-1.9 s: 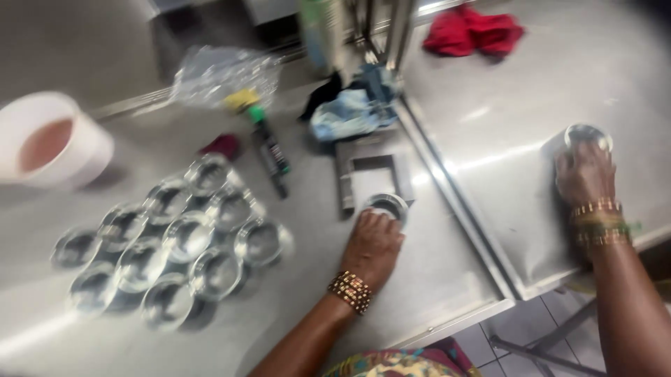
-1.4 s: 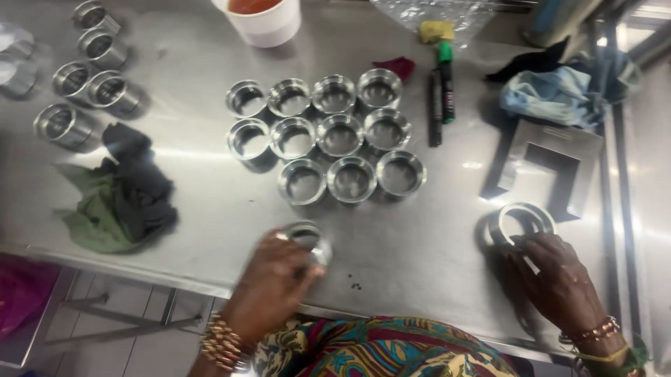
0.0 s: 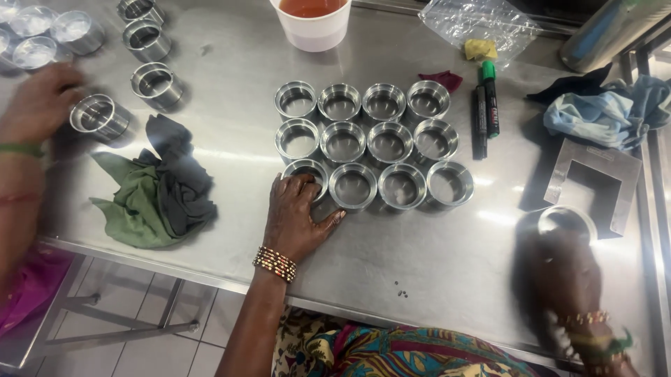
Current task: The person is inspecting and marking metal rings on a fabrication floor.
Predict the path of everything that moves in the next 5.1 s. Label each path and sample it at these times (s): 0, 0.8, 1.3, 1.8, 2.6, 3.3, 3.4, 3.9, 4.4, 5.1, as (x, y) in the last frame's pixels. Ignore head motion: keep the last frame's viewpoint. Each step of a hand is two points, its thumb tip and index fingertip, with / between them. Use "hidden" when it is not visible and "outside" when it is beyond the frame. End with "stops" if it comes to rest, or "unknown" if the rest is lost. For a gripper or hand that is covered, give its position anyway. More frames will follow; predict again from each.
shiny metal ring: (305, 181) (319, 173) (305, 177) (292, 181) (321, 184) (327, 176) stops
shiny metal ring: (565, 229) hidden hidden hidden (332, 225) stops
black marker with green end: (491, 103) (491, 103) (491, 103) (491, 103) (517, 110) (425, 188) (423, 187) (343, 132) (328, 131) (371, 125)
green marker cap: (488, 71) (488, 71) (488, 71) (488, 71) (508, 80) (391, 95) (375, 97) (295, 107) (304, 113) (301, 112)
right hand: (527, 238)/(540, 244) (328, 265)/(324, 254) outside outside (520, 116)/(532, 125) (399, 178)/(388, 175) (398, 181)/(387, 184) (326, 134)/(323, 108) (312, 134)/(309, 108) (353, 125)/(354, 100)

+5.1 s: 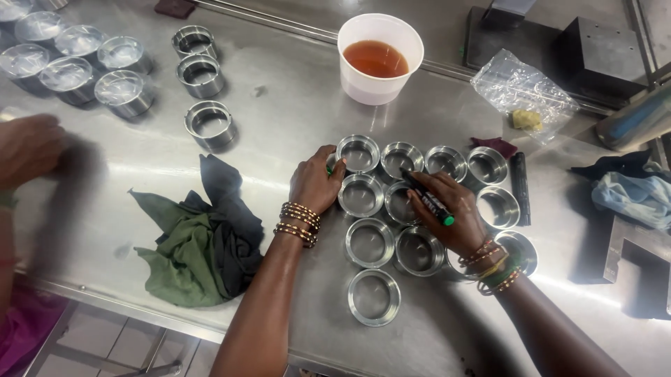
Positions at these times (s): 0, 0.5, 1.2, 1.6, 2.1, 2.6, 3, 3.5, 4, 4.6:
black marker with green end: (429, 200) (445, 203) (506, 201) (511, 204) (557, 206) (552, 204) (500, 289) (417, 319) (422, 318) (487, 330)
right hand: (409, 198)/(411, 172) (422, 202)/(424, 178) (476, 196)/(474, 184) (478, 200)/(477, 186) (519, 199)/(519, 185) (515, 198)/(516, 185) (458, 281)/(454, 261) (394, 307)/(391, 277) (399, 308)/(398, 277) (449, 316)/(453, 287)

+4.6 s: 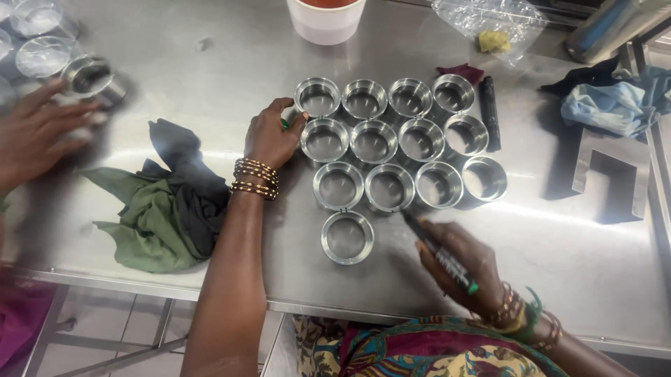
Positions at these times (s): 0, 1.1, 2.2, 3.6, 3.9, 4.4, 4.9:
black marker with green end: (441, 254) (522, 232) (510, 245) (446, 327) (486, 183) (522, 129) (535, 153)
green marker cap: (285, 123) (285, 124) (368, 225) (410, 306) (467, 142) (545, 109) (554, 128)
all-black marker: (490, 114) (490, 114) (490, 114) (490, 114) (490, 114) (480, 106) (467, 248)
left hand: (307, 115)/(292, 102) (306, 116)/(293, 105) (330, 204)/(366, 154) (450, 296)/(444, 247) (377, 187)/(362, 152) (259, 254)/(255, 225) (409, 283)/(391, 231)
right hand: (419, 252)/(421, 223) (498, 232)/(509, 208) (469, 235)/(464, 218) (489, 340)/(451, 327) (494, 212)/(491, 208) (467, 111)/(492, 108) (462, 248)/(454, 242)

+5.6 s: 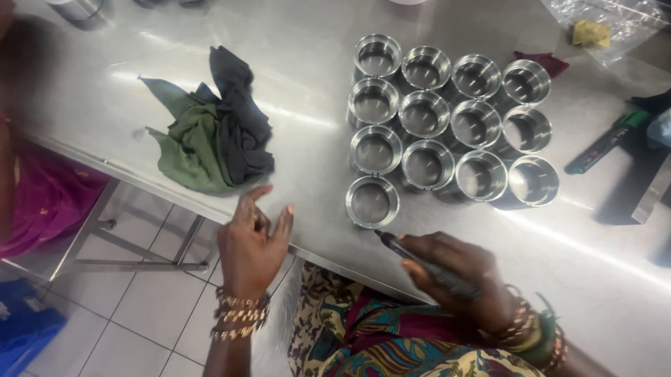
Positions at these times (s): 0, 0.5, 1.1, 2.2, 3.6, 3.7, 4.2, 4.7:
all-black marker: (428, 266) (447, 242) (388, 163) (526, 173) (594, 24) (589, 22) (579, 20) (525, 35)
left hand: (298, 216)/(279, 195) (287, 183)/(273, 171) stops
right hand: (411, 260)/(406, 238) (422, 237)/(422, 215) (376, 169)/(376, 145) (492, 175)/(495, 152) (567, 19)/(561, 21) (561, 19)/(555, 22) (552, 16)/(547, 20) (505, 33)/(502, 35)

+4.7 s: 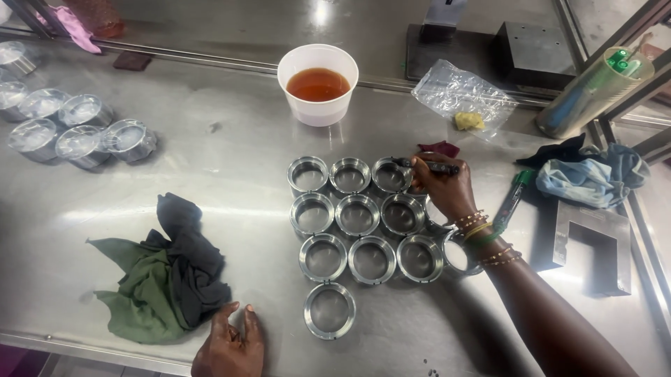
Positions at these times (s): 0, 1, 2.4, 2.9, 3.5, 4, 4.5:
all-black marker: (428, 165) (355, 153) outside hidden hidden hidden hidden
left hand: (249, 313)/(238, 309) (253, 302)/(238, 297) outside/(256, 362) outside/(259, 372) unknown
right hand: (414, 160)/(412, 159) (340, 153)/(340, 147) outside outside outside (410, 361)/(413, 360) (472, 156)/(472, 140)

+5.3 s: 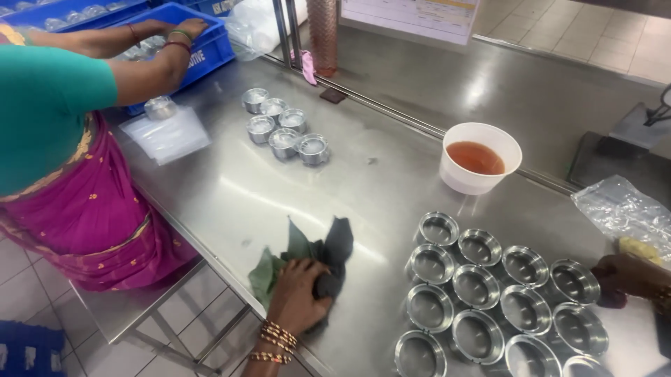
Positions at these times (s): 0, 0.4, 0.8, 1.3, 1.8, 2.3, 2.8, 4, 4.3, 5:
shiny metal ring: (419, 355) (419, 355) (419, 355) (419, 355) (419, 355) (431, 349) (396, 321) (412, 268) (371, 232) (303, 175)
shiny metal ring: (433, 264) (433, 264) (433, 264) (433, 264) (433, 264) (433, 264) (433, 264) (433, 264) (433, 264) (457, 260)
green and dark grey cloth bundle: (304, 267) (338, 294) (342, 303) (348, 316) (319, 276) (314, 282) stops
small maroon cloth: (611, 290) (612, 220) (534, 126) (474, 136) (548, 147) (548, 262) (455, 310) (487, 285) (620, 285) (513, 266)
left hand: (324, 299)/(324, 274) (373, 350)/(358, 323) (375, 349)/(361, 338) (367, 342)/(360, 345) (340, 279)/(321, 277) (443, 367)/(418, 305) (415, 355)/(394, 293) (413, 285)/(399, 254) (357, 217)/(342, 191) (439, 289)/(447, 235)
right hand: (593, 282)/(599, 285) (622, 217)/(621, 215) (536, 143)/(529, 130) (474, 147)/(474, 140) (566, 158)/(561, 146) (566, 266)/(555, 254) (460, 309)/(449, 296) (489, 292)/(469, 277) (600, 305)/(576, 295) (496, 271)/(479, 258)

